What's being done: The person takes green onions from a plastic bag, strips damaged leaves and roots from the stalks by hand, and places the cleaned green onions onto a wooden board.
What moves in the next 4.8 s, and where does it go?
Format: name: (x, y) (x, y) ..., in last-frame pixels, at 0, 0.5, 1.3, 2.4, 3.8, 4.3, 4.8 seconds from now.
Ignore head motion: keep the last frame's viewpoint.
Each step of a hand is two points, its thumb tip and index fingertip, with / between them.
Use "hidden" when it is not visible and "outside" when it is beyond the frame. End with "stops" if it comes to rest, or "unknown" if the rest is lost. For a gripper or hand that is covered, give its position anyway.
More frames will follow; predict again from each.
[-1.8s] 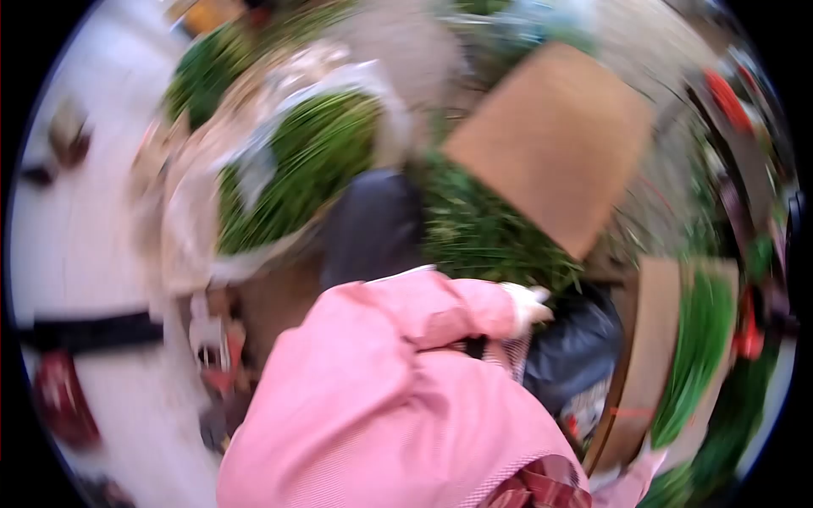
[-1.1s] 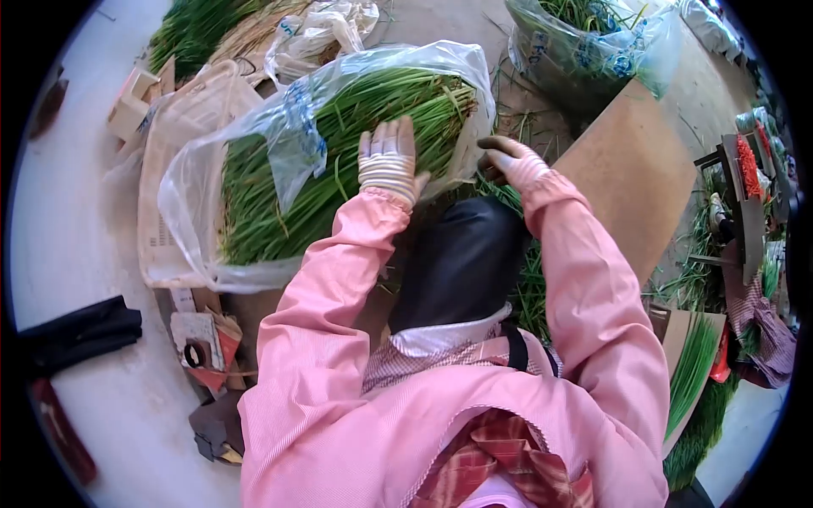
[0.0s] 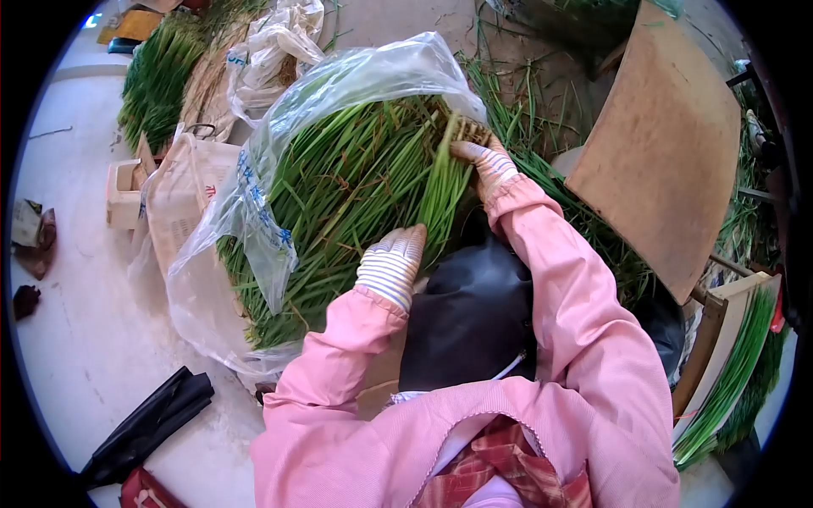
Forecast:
large bunch of green onions: (440, 197) (495, 200) (488, 237) (709, 273) (770, 216) (781, 254) (725, 231)
left hand: (420, 261)/(421, 223) (494, 227)/(479, 168) (441, 178)/(426, 156) (685, 326)/(684, 319) (685, 315)/(697, 277) (671, 331)/(691, 315) (652, 283)/(666, 261)
right hand: (459, 140)/(465, 121) (535, 184)/(498, 153) (519, 190)/(508, 168) (699, 336)/(713, 316) (677, 412)/(706, 396) (713, 396)/(729, 376) (617, 400)/(628, 375)

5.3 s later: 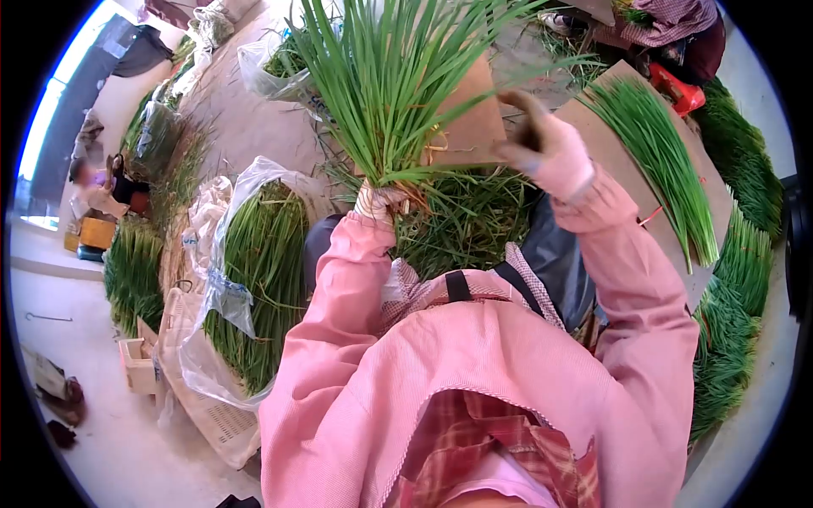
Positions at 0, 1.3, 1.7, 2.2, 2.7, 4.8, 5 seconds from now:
large bunch of green onions: (385, 102) (417, 113) (462, 120) (478, 110) (437, 28) (402, 209) (390, 207)
handful of damaged leaves: hidden hidden hidden hidden hidden (489, 96) (516, 149)
left hand: (397, 174)/(401, 152) (388, 171)/(410, 162) (378, 195)/(382, 182) (404, 213)/(405, 176) (390, 133)/(383, 92) (406, 261)/(411, 240) (404, 252)/(409, 229)
right hand: (506, 148)/(507, 105) (493, 155)/(455, 126) (478, 144)/(426, 129) (540, 91)/(493, 70) outside (503, 31)/(500, 45) (494, 88)/(495, 99)

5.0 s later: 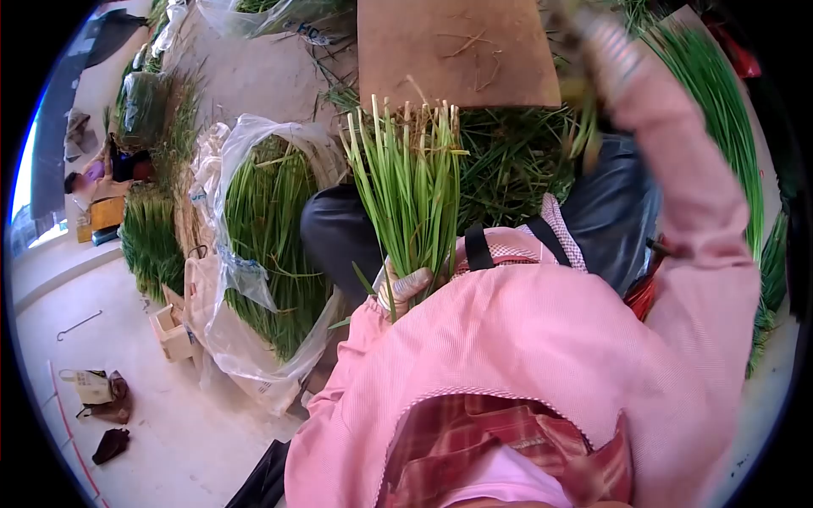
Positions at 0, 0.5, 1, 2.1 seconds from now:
large bunch of green onions: (410, 197) (418, 212) (406, 206) hidden
handful of damaged leaves: (582, 108) (460, 119) (604, 84) hidden
right hand: (554, 19)/(555, 33) (475, 153)/(467, 133) (595, 19)/(581, 26) (468, 138)/(469, 129)

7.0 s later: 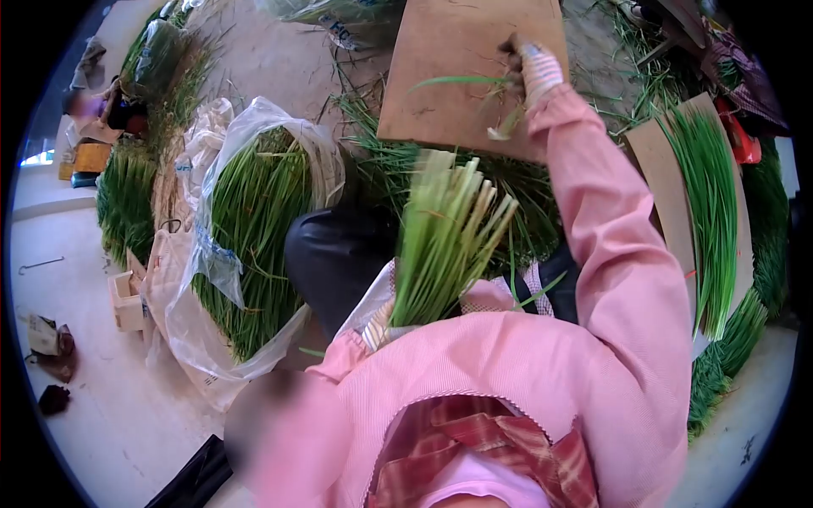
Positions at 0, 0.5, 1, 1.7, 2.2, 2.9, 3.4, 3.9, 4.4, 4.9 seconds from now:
small bunch of green onions: hidden hidden hidden hidden (381, 119) (405, 104) (411, 156) (304, 126) (417, 162) (378, 153)
right hand: (511, 38)/(504, 47) (475, 175)/(461, 152) (535, 214)/(523, 193) (624, 139)/(621, 127) (491, 158)/(498, 149) (422, 145)/(414, 151) (453, 188)/(452, 197) (494, 223)/(494, 222) (469, 236)/(466, 228) (520, 135)/(528, 120)

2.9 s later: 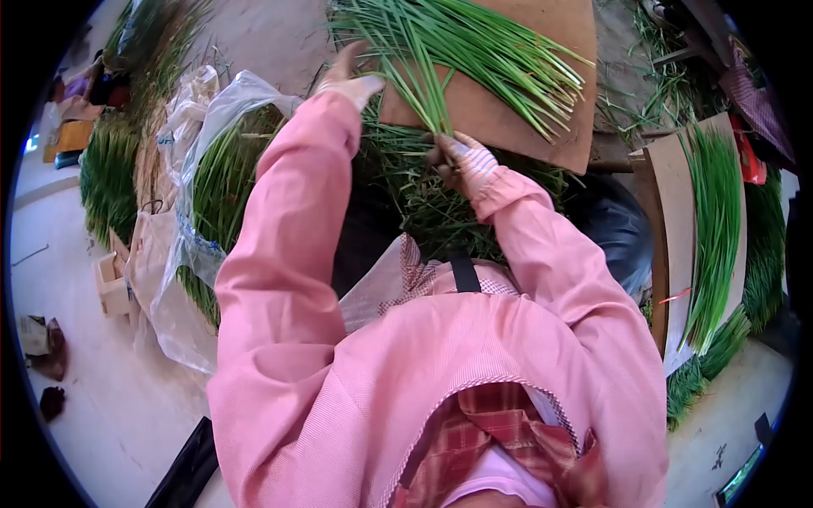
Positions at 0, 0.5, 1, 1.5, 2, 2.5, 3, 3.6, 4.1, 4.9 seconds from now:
small bunch of green onions: (417, 83) (419, 141) (301, 106) (427, 150) (384, 138) (446, 131) (434, 121) (416, 109) (437, 121) (460, 122)
left hand: (381, 74)/(371, 56) (456, 165)/(448, 164) (354, 134)/(350, 119) (484, 188)/(490, 181) (445, 137)/(455, 135) (505, 168)/(498, 169) (486, 149)/(478, 147) (443, 123)/(455, 117) (469, 151)/(475, 145) (498, 165)/(499, 152)
right hand: (438, 135)/(427, 140) (470, 187)/(466, 195) (499, 215)/(498, 213) (486, 244)/(482, 234) (545, 134)/(554, 119) (543, 160)/(547, 151) (514, 140)/(532, 108) (516, 192)/(523, 184) (482, 185)/(482, 183) (493, 199)/(489, 175)

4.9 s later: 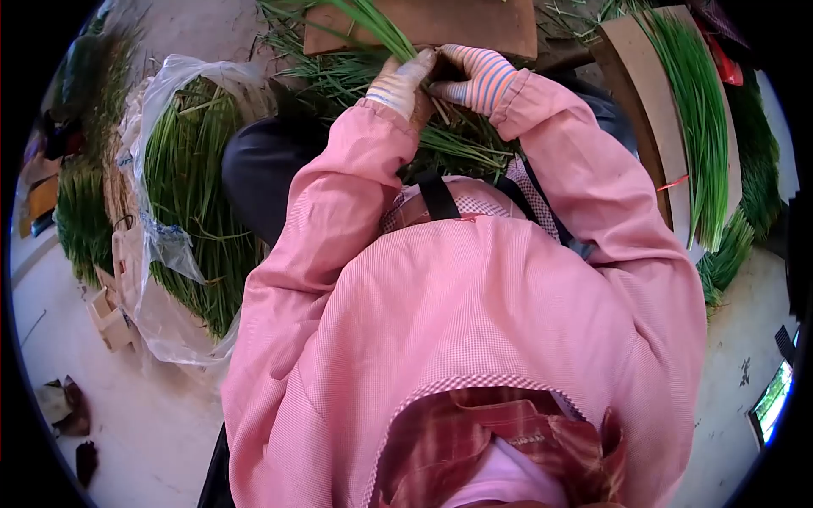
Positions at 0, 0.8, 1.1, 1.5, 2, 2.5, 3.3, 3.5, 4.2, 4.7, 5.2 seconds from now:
small bunch of green onions: (387, 36) (401, 68) (389, 61) (245, 53) (274, 91) (307, 119) (164, 192) (238, 109) (341, 54) (360, 65) (359, 68)
few green onion stalks: hidden hidden hidden hidden hidden hidden hidden outside outside (397, 27) (383, 40)
left hand: (426, 54)/(429, 45) (425, 95)/(438, 81) (417, 82)/(418, 73) (294, 49)/(289, 44) (300, 83)/(310, 89) (350, 116)/(375, 117) (206, 140)/(214, 122) (293, 85)/(320, 69) (410, 56)/(418, 59) (418, 70)/(423, 65) (411, 62)/(407, 57)
right hand: (433, 93)/(423, 70) (434, 114)/(435, 103) (426, 97)/(428, 94) (476, 102)/(492, 90) (487, 151)/(493, 138) (514, 93)/(506, 109) (483, 94)/(486, 82) (500, 6)/outside (481, 46)/(473, 60) (433, 74)/(435, 75) (431, 74)/(435, 76)

